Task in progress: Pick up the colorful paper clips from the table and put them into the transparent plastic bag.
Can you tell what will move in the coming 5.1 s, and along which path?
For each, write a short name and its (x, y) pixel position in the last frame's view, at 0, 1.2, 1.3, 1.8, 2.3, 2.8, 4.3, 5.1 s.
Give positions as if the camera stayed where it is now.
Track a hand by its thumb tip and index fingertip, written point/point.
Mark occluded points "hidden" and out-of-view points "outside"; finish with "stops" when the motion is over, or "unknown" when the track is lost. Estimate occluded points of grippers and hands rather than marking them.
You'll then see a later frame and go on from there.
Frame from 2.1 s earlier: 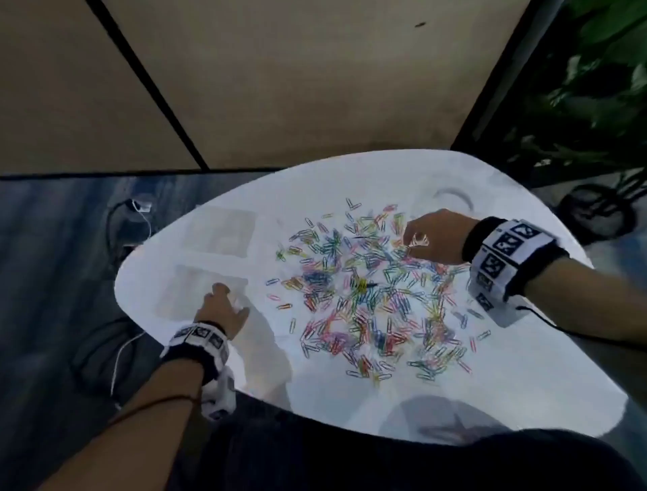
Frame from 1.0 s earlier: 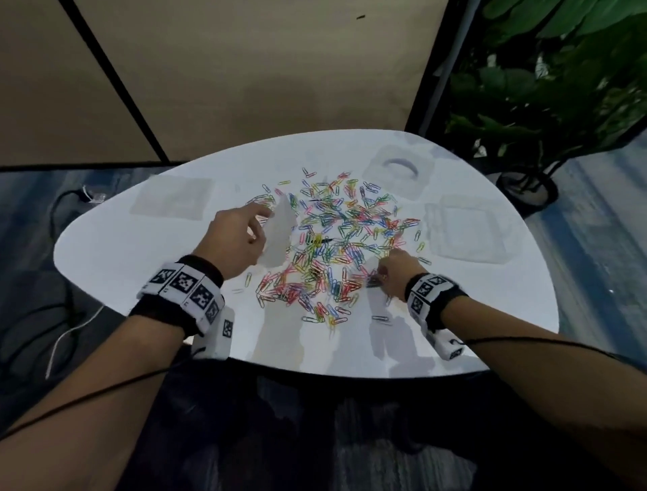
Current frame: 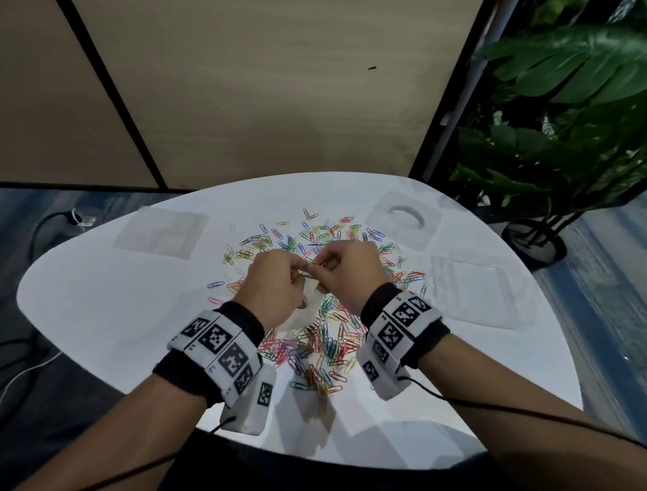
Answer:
transparent plastic bag: (303, 306) (303, 296) (307, 297) (307, 301) (308, 318) (316, 296) (312, 310) (313, 316)
bunch of colorful paper clips: hidden (377, 323) (380, 324) (344, 268) hidden hidden hidden hidden
bunch of colorful paper clips: hidden hidden hidden hidden hidden hidden (325, 271) (322, 288)
left hand: (293, 270)/(308, 269) (296, 268)/(296, 272) (299, 266)/(298, 271) (309, 270)/(310, 272) (318, 277)/(321, 279) (315, 263)/(314, 272) (310, 270)/(316, 276) (312, 271)/(319, 270)
right hand: (309, 265)/(316, 268) (382, 331)/(378, 319) (386, 323)/(382, 326) (345, 261)/(338, 258) (323, 293)/(319, 289) (413, 339)/(411, 305) (331, 267)/(329, 272) (331, 286)/(317, 280)

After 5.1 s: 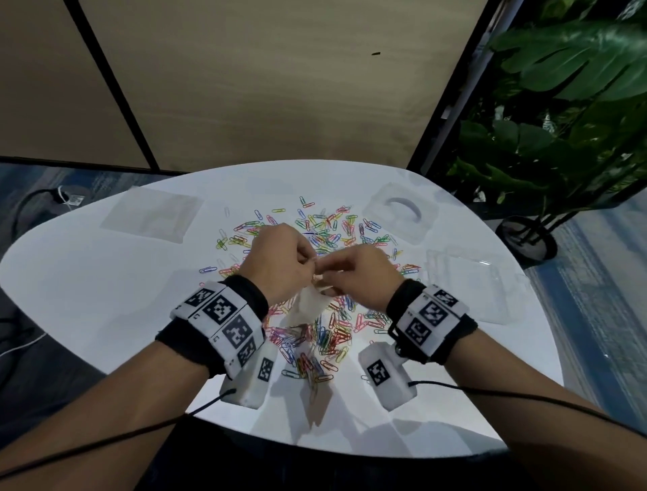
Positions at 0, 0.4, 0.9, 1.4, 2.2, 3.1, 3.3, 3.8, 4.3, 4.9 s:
transparent plastic bag: (307, 305) (309, 281) (305, 285) (309, 287) (307, 288) (294, 274) (301, 276) (297, 283) (296, 302) (297, 277)
bunch of colorful paper clips: hidden hidden (342, 317) (348, 244) hidden hidden hidden hidden hidden hidden
bunch of colorful paper clips: hidden hidden hidden hidden hidden (385, 273) (381, 281) (363, 231) (305, 260) hidden
left hand: (308, 260)/(315, 259) (302, 253)/(308, 257) (299, 256)/(305, 259) (305, 252)/(310, 258) (304, 239)/(309, 240) (287, 237)/(297, 234) (292, 240)/(302, 238) (292, 244)/(301, 243) (300, 242)/(312, 247) (286, 239)/(298, 240)
right hand: (326, 276)/(313, 269) (380, 336)/(381, 299) (348, 318)/(348, 321) (353, 241)/(349, 240) (321, 261)/(306, 245) (399, 284)/(384, 264) (392, 282)/(383, 282) (366, 233)/(365, 227) (310, 265)/(307, 262) (394, 311)/(401, 273)

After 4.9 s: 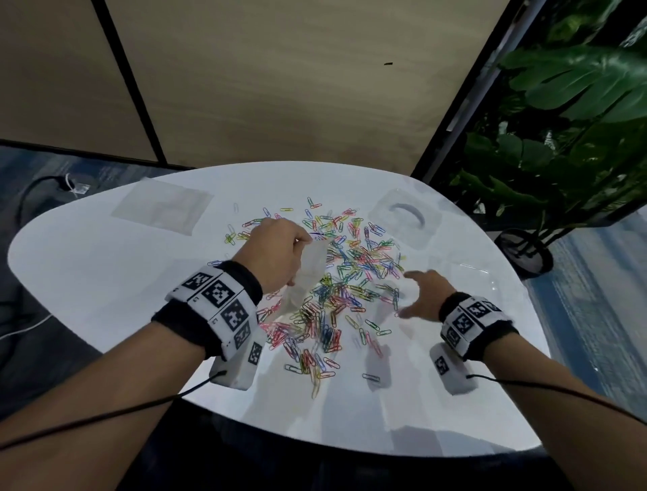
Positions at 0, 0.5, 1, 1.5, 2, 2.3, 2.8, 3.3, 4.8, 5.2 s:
transparent plastic bag: (307, 273) (306, 275) (302, 279) (313, 296) (308, 293) (307, 281) (303, 278) (307, 277) (306, 264) (286, 269)
bunch of colorful paper clips: hidden (355, 297) (371, 281) (317, 257) hidden hidden hidden hidden hidden hidden
left hand: (299, 236)/(310, 238) (298, 238)/(308, 243) (298, 241)/(307, 245) (312, 246)/(318, 246) (306, 244)/(314, 244) (302, 242)/(310, 244) (295, 244)/(304, 244) (304, 246)/(310, 246) (290, 229)/(302, 233) (278, 232)/(291, 235)
right hand: (397, 313)/(405, 276) (352, 308)/(355, 282) (370, 280)/(371, 276) (322, 263)/(320, 256) (334, 263)/(315, 261) (383, 382)/(389, 318) (343, 317)/(361, 279) (359, 295)/(357, 302) (357, 278)/(363, 268) (326, 327)/(329, 281)

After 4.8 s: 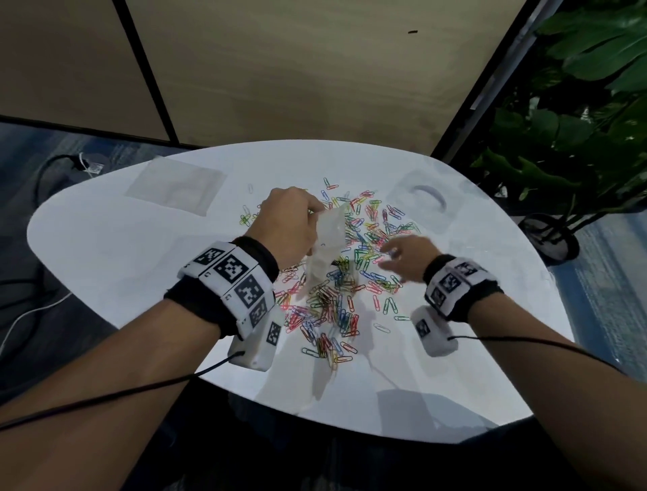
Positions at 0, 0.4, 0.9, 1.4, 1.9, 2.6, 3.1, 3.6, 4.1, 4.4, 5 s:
transparent plastic bag: (326, 247) (305, 251) (316, 264) (321, 271) (314, 276) (308, 259) (308, 259) (310, 277) (311, 278) (298, 255) (285, 256)
bunch of colorful paper clips: hidden hidden (363, 283) (335, 230) hidden hidden hidden hidden hidden hidden hidden
bunch of colorful paper clips: hidden hidden hidden hidden hidden (343, 297) (340, 298) (324, 236) hidden hidden hidden
left hand: (310, 210)/(322, 214) (297, 212)/(310, 216) (307, 223)/(319, 223) (316, 229)/(328, 233) (309, 227)/(320, 227) (298, 222)/(309, 222) (298, 222)/(309, 222) (312, 227)/(321, 234) (312, 228)/(322, 233) (284, 220)/(297, 221) (274, 220)/(285, 220)
right hand: (376, 262)/(383, 252) (343, 311)/(346, 264) (367, 284)/(366, 284) (337, 236)/(340, 231) (329, 246)/(318, 237) (346, 318)/(339, 291) (345, 300)/(342, 298) (328, 242)/(325, 238) (322, 254)/(315, 243) (363, 296)/(366, 275) (335, 302)/(324, 305)

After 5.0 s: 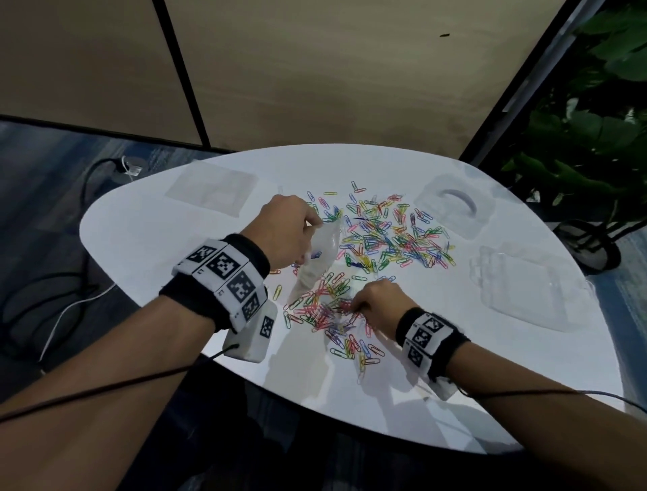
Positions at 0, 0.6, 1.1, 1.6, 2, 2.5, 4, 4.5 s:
transparent plastic bag: (317, 257) (334, 275) (333, 269) (322, 265) (316, 263) (328, 264) (261, 269) (262, 268)
bunch of colorful paper clips: (351, 308) (351, 248) hidden hidden hidden hidden hidden hidden
bunch of colorful paper clips: hidden hidden hidden hidden (343, 314) (370, 236) hidden hidden
bunch of colorful paper clips: hidden hidden hidden hidden hidden hidden (334, 317) (342, 304)
left hand: (308, 222)/(318, 221) (338, 227)/(345, 225) (331, 228)/(339, 228) (314, 230)/(323, 230) (306, 229)/(315, 227) (321, 227)/(330, 226) (244, 233)/(257, 233) (253, 239)/(266, 235)
right hand: (362, 304)/(351, 306) (358, 247)/(352, 244) (359, 244)/(349, 238) (365, 370)/(368, 297) (349, 320)/(341, 308) (374, 240)/(370, 235) (339, 350)/(327, 302) (342, 302)/(345, 304)

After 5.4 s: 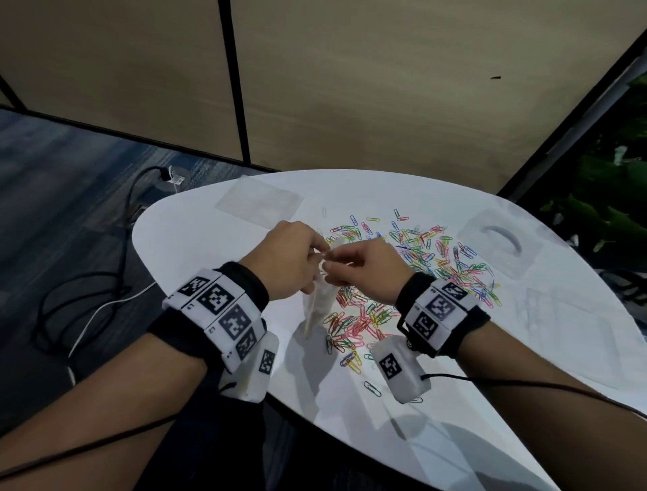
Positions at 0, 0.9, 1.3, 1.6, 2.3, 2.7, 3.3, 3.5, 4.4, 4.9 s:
transparent plastic bag: (319, 300) (284, 277) (300, 286) (307, 295) (322, 301) (293, 272) (311, 282) (332, 291) (326, 280) (330, 281)
bunch of colorful paper clips: hidden (340, 334) (362, 285) (342, 256) hidden hidden hidden hidden hidden hidden
bunch of colorful paper clips: hidden hidden hidden hidden hidden (339, 282) (387, 263) (378, 263) hidden hidden
left hand: (314, 248)/(327, 249) (277, 248)/(288, 247) (296, 257)/(308, 258) (313, 257)/(321, 255) (313, 251)/(325, 251) (284, 241)/(296, 239) (304, 256)/(315, 249) (329, 261)/(337, 257) (310, 241)/(320, 243) (318, 247)/(328, 243)
right hand: (327, 265)/(324, 261) (345, 338)/(346, 341) (364, 292)/(363, 284) (346, 261)/(340, 260) (329, 271)/(320, 270) (352, 300)/(335, 278) (389, 265)/(387, 257) (387, 261)/(382, 252) (362, 322)/(341, 300) (385, 315)/(379, 319)

